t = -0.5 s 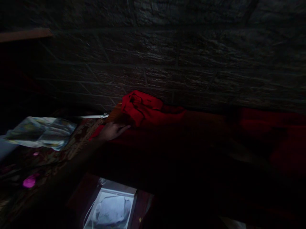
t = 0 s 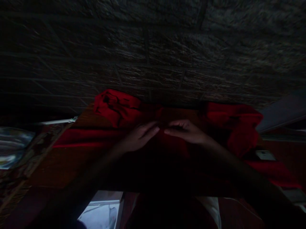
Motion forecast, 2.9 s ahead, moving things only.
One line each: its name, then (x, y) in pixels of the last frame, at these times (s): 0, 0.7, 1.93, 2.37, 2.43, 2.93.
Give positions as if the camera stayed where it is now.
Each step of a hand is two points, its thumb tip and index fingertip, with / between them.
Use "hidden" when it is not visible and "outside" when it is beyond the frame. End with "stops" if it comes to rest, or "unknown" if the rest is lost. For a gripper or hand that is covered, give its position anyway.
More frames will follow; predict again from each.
long red fabric strip: (165, 141) (144, 145) (182, 134) (170, 130) (170, 131) (170, 153)
left hand: (156, 129)/(159, 130) (86, 111)/(77, 113) (115, 143)/(121, 139) (108, 127)/(111, 122) (106, 133)/(109, 128) (99, 146)/(107, 136)
right hand: (166, 132)/(164, 134) (151, 159)/(144, 148) (239, 126)/(228, 126) (215, 135)/(210, 131) (216, 136)/(210, 132) (230, 168)/(216, 154)

